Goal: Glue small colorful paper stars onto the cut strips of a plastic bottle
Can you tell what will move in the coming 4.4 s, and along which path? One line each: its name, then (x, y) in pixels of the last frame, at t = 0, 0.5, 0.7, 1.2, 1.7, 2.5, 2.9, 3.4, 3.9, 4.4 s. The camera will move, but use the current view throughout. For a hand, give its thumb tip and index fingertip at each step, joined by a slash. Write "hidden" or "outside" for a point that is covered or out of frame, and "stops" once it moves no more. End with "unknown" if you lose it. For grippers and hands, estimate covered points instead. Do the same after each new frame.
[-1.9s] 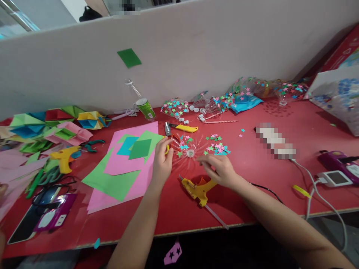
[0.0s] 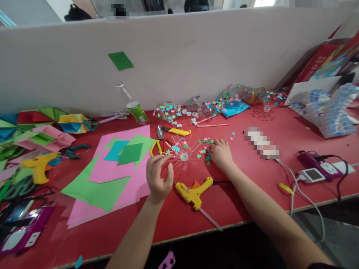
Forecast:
yellow hot glue gun: (193, 194) (193, 194) (193, 194) (193, 194) (192, 195) (196, 176) (200, 172) stops
small pink paper star: hidden (211, 143) (189, 168) (187, 171) (179, 166) (159, 155) (170, 162) stops
left hand: (170, 164)/(171, 157) (173, 167)/(174, 162) (183, 171)/(185, 173) (185, 171)/(187, 174) (174, 168)/(176, 173) (158, 157)/(160, 162) (168, 161)/(170, 166) stops
right hand: (210, 149)/(210, 149) (209, 143)/(209, 147) (192, 164)/(197, 167) (188, 170)/(192, 174) (193, 182)/(193, 184) (192, 180)/(190, 178) (189, 176)/(199, 179) stops

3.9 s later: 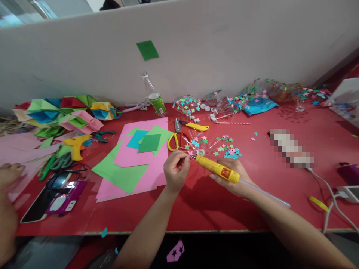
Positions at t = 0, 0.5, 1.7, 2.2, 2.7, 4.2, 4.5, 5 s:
yellow hot glue gun: (220, 170) (220, 170) (221, 171) (226, 164) (225, 148) (220, 164) stops
small pink paper star: (190, 155) (190, 155) (190, 155) (195, 160) (222, 184) (190, 152) stops
left hand: (188, 157)/(190, 161) (188, 156)/(189, 161) (187, 156)/(189, 161) (192, 161)/(194, 165) (221, 181)/(223, 187) (187, 153)/(190, 157) stops
right hand: (210, 173)/(221, 178) (210, 173)/(221, 179) (210, 174)/(222, 180) (215, 165)/(222, 166) (227, 153)/(225, 148) (212, 170)/(212, 174) (212, 170)/(210, 171) (211, 170)/(207, 170)

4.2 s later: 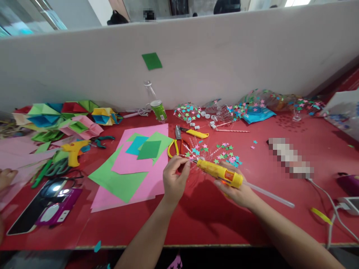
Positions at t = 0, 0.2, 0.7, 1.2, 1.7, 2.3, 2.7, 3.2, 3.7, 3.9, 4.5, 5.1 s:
yellow hot glue gun: (222, 173) (222, 174) (222, 173) (222, 174) (222, 174) (222, 174) (222, 173) (224, 171) (228, 169) (229, 167) (214, 164) (212, 165)
small pink paper star: (191, 161) (191, 160) (191, 160) (191, 160) (191, 160) (191, 159) (191, 160) (192, 159) (193, 160) (209, 178) (229, 199) (227, 201)
left hand: (189, 161)/(191, 166) (188, 161)/(191, 165) (188, 161)/(191, 165) (188, 161)/(190, 164) (188, 161)/(191, 164) (189, 161)/(191, 164) (188, 161)/(191, 164) (188, 161)/(191, 165) (189, 162)/(191, 165) (207, 176)/(206, 181) (225, 195)/(227, 204) (222, 196)/(222, 205)
right hand: (214, 180)/(214, 183) (214, 180)/(211, 180) (213, 180)/(208, 179) (214, 181)/(209, 175) (214, 182)/(211, 177) (213, 181)/(211, 181) (213, 181)/(210, 174) (216, 180)/(213, 175) (218, 178)/(213, 175) (223, 174)/(215, 172) (242, 168)/(241, 166) (239, 169)/(242, 169)

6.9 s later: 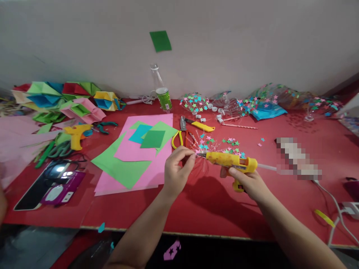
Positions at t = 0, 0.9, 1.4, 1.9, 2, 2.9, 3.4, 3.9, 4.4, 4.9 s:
yellow hot glue gun: (233, 162) (234, 161) (234, 163) (234, 162) (234, 162) (234, 166) (235, 165) (206, 205) (206, 194) (206, 194)
small pink paper star: (197, 153) (198, 153) (198, 154) (198, 153) (198, 153) (198, 154) (199, 154) (184, 146) (213, 163) (217, 168)
left hand: (194, 154)/(196, 161) (195, 155)/(196, 161) (195, 155)/(196, 162) (195, 155)/(196, 162) (195, 155)/(196, 161) (194, 154)/(196, 160) (194, 157)/(197, 162) (180, 147)/(181, 154) (210, 163)/(209, 168) (216, 167)/(213, 172)
right hand: (226, 168)/(224, 175) (227, 168)/(227, 175) (227, 169)/(226, 176) (227, 169)/(231, 178) (228, 169)/(231, 178) (228, 173)/(225, 178) (227, 171)/(224, 175) (218, 207)/(203, 202) (224, 174)/(220, 176) (224, 175)/(217, 176)

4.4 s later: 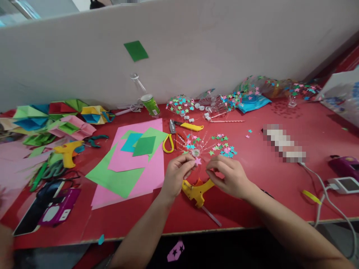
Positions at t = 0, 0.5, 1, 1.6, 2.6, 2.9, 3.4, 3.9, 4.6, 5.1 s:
small pink paper star: (198, 161) (203, 165) (207, 141) (205, 142) (205, 148) (205, 150) (203, 155) (203, 153) stops
left hand: (195, 162)/(195, 167) (201, 164)/(200, 170) (196, 155)/(195, 158) (194, 150)/(195, 147) (202, 152)/(200, 147) (201, 153)/(203, 148) (202, 155)/(201, 152) (199, 150)/(200, 144) (197, 154)/(204, 149) (198, 154)/(204, 151)
right hand: (209, 170)/(206, 172) (210, 171)/(204, 172) (212, 140)/(215, 142) (208, 141)/(211, 143) (208, 148)/(210, 152) (209, 150)/(210, 153) (209, 158)/(204, 159) (209, 154)/(207, 155) stops

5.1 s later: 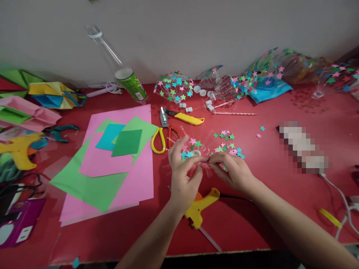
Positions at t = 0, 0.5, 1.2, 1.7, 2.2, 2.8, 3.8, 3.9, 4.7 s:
clear plastic bottle top cut into strips with stars: (196, 154) (196, 155) (197, 154) (198, 156) (198, 159) (200, 159) (202, 157) (202, 157) (201, 163)
left hand: (198, 163)/(206, 161) (203, 165)/(206, 162) (201, 161)/(202, 162) (200, 162)/(199, 164) (199, 162)/(197, 163) (198, 159)/(196, 159) (201, 161)/(204, 164) (202, 162)/(203, 162) (192, 161)/(193, 155)
right hand: (212, 165)/(208, 168) (209, 160)/(210, 162) (210, 162)/(210, 164) (214, 159)/(211, 153) (209, 161)/(207, 154) (209, 162)/(208, 155) (207, 163)/(207, 162) (209, 162)/(208, 163) (213, 163)/(208, 155)

